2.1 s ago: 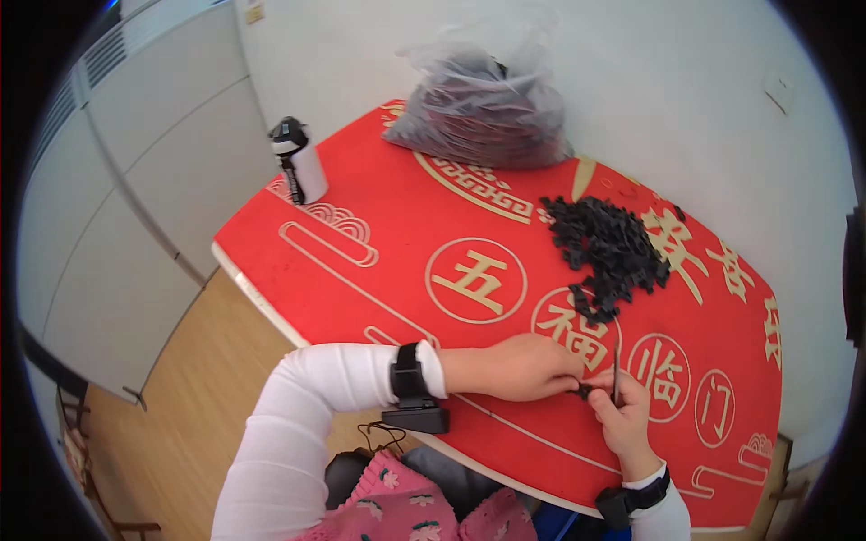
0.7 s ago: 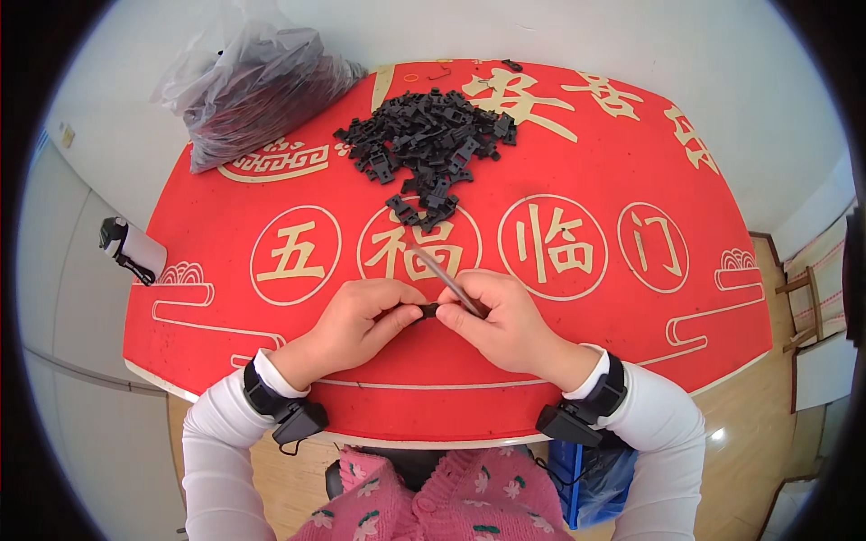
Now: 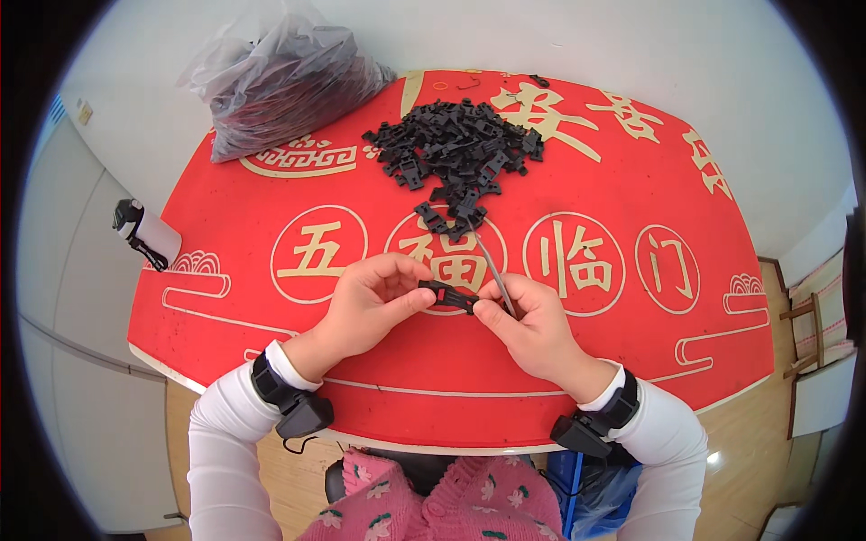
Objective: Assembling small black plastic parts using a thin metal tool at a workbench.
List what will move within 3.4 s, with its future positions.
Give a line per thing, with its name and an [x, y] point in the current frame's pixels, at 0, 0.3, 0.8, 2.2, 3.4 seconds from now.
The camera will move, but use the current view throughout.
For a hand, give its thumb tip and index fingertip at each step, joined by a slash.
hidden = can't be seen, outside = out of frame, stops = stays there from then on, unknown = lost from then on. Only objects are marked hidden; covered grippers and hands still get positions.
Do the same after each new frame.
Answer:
thin metal utility knife: [499, 281] [543, 238] [502, 283] [476, 312] [476, 314]
small black plastic part: [451, 296] [442, 319] [445, 316] [433, 325] hidden
left hand: [427, 297]/[428, 273] [422, 313]/[427, 301] [436, 319]/[442, 301] [420, 319]/[432, 307] unknown
right hand: [477, 304]/[478, 301] [531, 264]/[507, 268] [501, 290]/[507, 298] [472, 322]/[503, 318] [471, 322]/[503, 319]

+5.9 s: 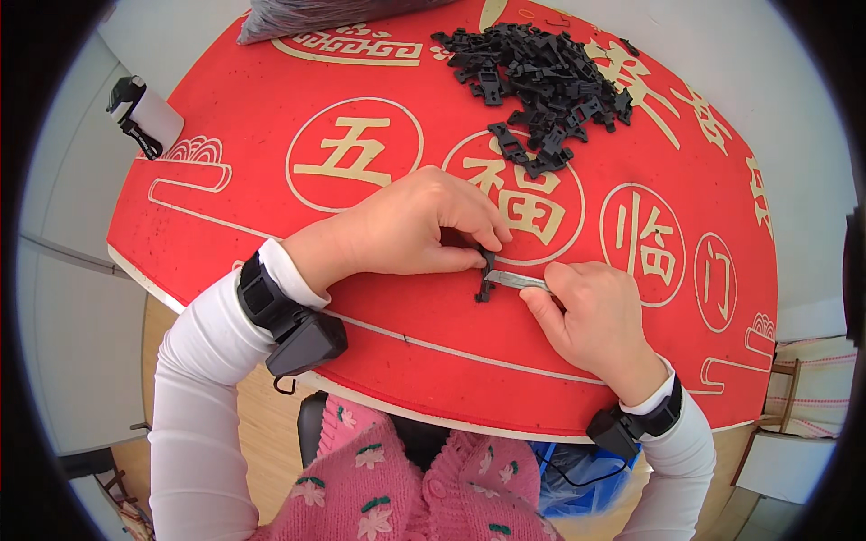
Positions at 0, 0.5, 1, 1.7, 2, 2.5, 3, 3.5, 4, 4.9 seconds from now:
thin metal utility knife: [530, 284] [530, 285] [531, 288] [528, 297] [526, 300] [525, 305] [566, 265] [572, 294] [589, 268] [583, 279]
small black plastic part: hidden [487, 273] [488, 273] [485, 274] [487, 273] [485, 282] [494, 260] [513, 290] [517, 293] [520, 276]
right hand: [525, 293]/[566, 300] [526, 294]/[567, 303] [524, 299]/[563, 306] [519, 308]/[557, 313] [523, 308]/[559, 317] [524, 313]/[559, 321] [554, 280]/[564, 301] [533, 298]/[539, 274] [552, 268]/[546, 269] [540, 284]/[540, 284]

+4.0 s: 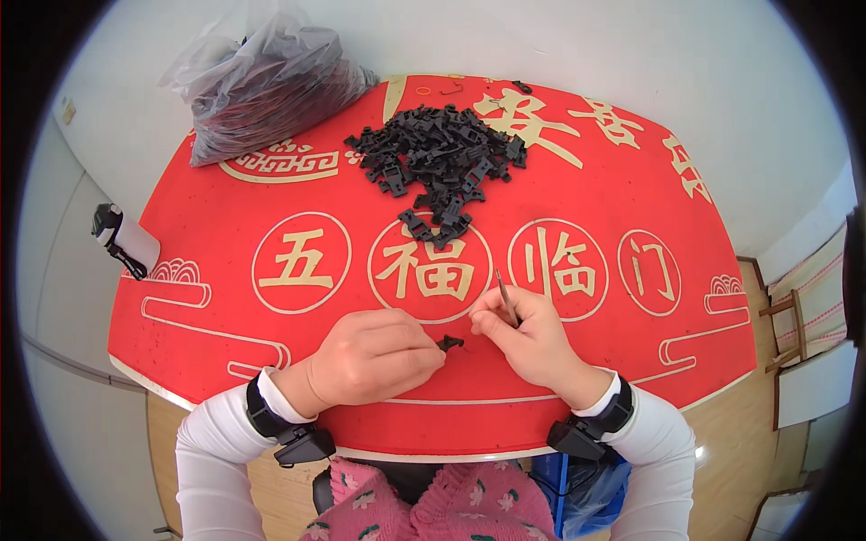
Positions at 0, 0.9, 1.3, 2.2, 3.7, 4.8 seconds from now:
thin metal utility knife: [509, 306] [501, 317] [498, 320] [459, 330] [465, 327] [490, 295]
small black plastic part: [445, 344] [445, 330] [446, 336] [418, 338] [402, 338] [412, 298]
left hand: [427, 363]/[434, 358] [420, 321]/[431, 302] [424, 341]/[435, 325] [408, 330]/[429, 319] [386, 337]/[414, 316] [393, 315]/[394, 286]
right hand: [475, 316]/[472, 318] [464, 332]/[466, 331] [463, 336]/[467, 337] [458, 342]/[487, 335] [464, 336]/[497, 336] [482, 305]/[495, 324]

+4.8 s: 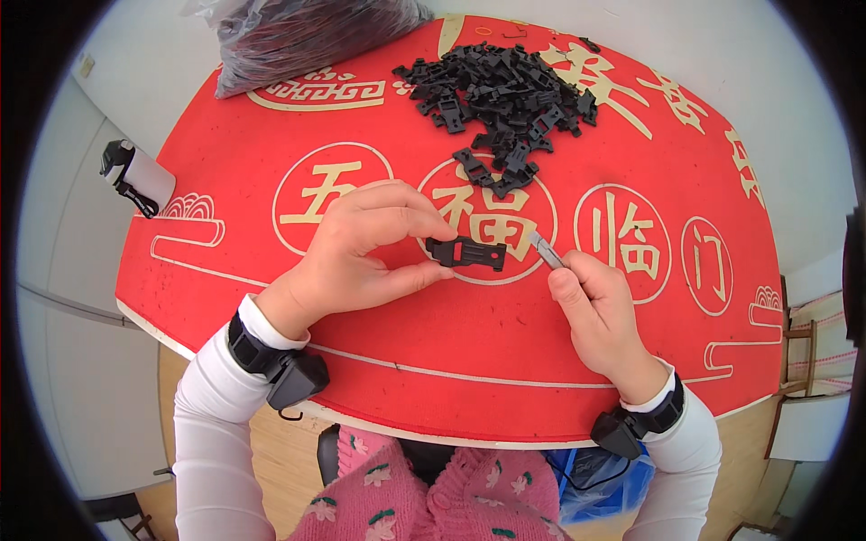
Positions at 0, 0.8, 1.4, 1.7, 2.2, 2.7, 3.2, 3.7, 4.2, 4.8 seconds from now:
thin metal utility knife: [555, 261] [554, 261] [543, 262] [516, 301] [510, 307] [510, 309] [510, 312] [510, 320] [512, 326] [539, 300]
small black plastic part: [465, 253] [463, 243] [466, 263] [463, 304] [466, 309] [467, 310] [467, 312] [466, 311] [466, 314] [477, 293]
left hand: [439, 270]/[446, 236] [441, 263]/[443, 227] [446, 270]/[450, 253] [449, 292]/[466, 281] [450, 291]/[467, 280] [448, 291]/[475, 280] [449, 291]/[476, 279] [447, 291]/[478, 279] [447, 294]/[472, 279] [443, 296]/[469, 277]
right hand: [546, 272]/[553, 295] [547, 267]/[567, 296] [542, 268]/[539, 259] [529, 308]/[519, 287] [525, 316]/[516, 294] [524, 316]/[517, 295] [527, 319]/[519, 301] [524, 326]/[516, 308] [521, 340]/[515, 311] [529, 312]/[524, 296]

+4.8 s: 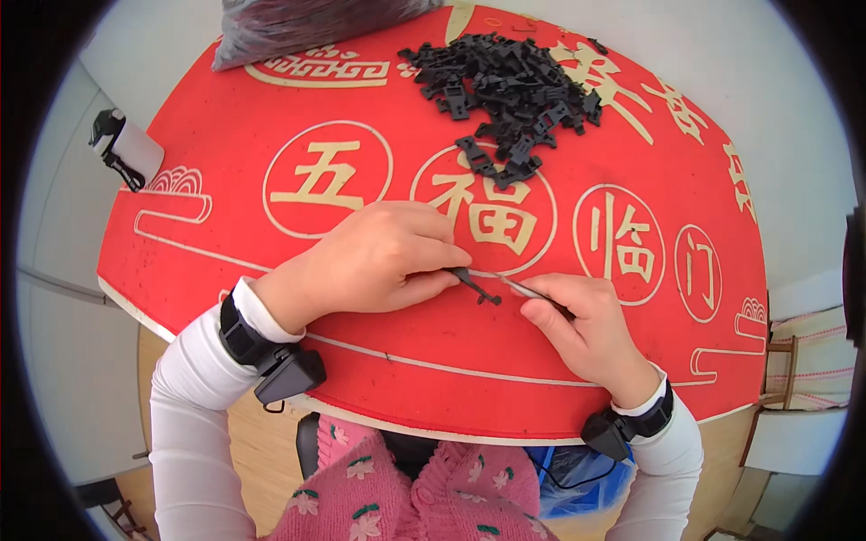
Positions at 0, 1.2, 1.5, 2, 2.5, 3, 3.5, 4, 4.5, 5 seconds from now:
thin metal utility knife: [534, 295] [546, 277] [543, 275] [546, 274] [529, 268] [531, 260] [529, 269] [523, 268] [523, 277] [560, 243]
small black plastic part: [472, 284] [477, 275] [473, 275] [432, 199] hidden hidden hidden hidden hidden hidden
translucent plastic bag of black parts: [311, 20] [311, 20] [311, 20] [311, 20] [311, 20] outside outside outside outside outside
left hand: [437, 285]/[466, 267] [428, 275]/[457, 262] [424, 271]/[451, 268] [411, 209]/[425, 187] unknown
right hand: [524, 306]/[520, 290] [534, 286]/[523, 280] [532, 282]/[520, 276] [529, 280]/[522, 278] [514, 274]/[510, 268] [518, 265]/[509, 265] [514, 272]/[508, 271] [512, 280]/[506, 278] [513, 285]/[507, 283] [550, 246]/[532, 253]

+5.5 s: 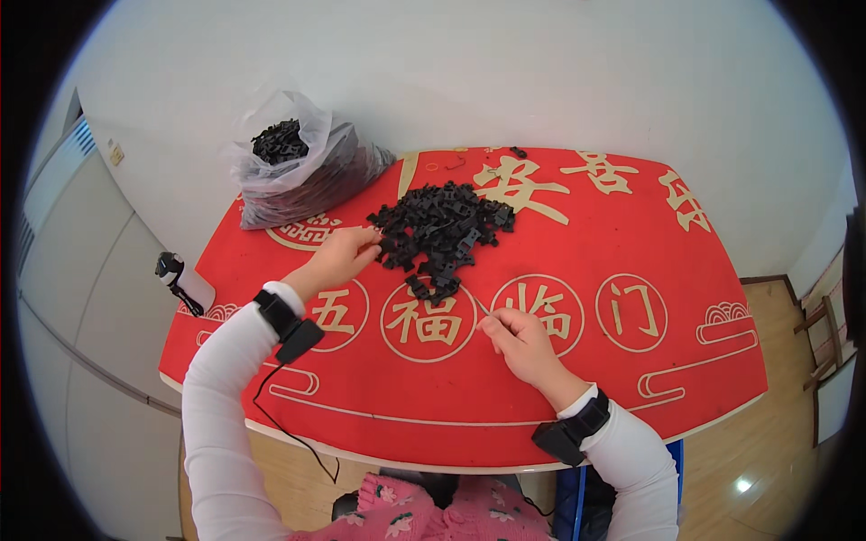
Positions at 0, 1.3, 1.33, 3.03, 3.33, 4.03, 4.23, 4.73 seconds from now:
thin metal utility knife: [491, 319] [465, 354] [464, 356] [459, 368] [458, 369] [457, 371] [456, 372] [450, 384]
small black plastic part: [383, 245] [415, 365] stops
left hand: [373, 257]/[375, 248] [413, 377]/[420, 351] [413, 376]/[420, 351] [410, 375]/[425, 357] [411, 371]/[425, 358] stops
right hand: [483, 319]/[479, 331] [475, 358]/[465, 338] [474, 361]/[464, 342] [471, 373]/[461, 356] unknown

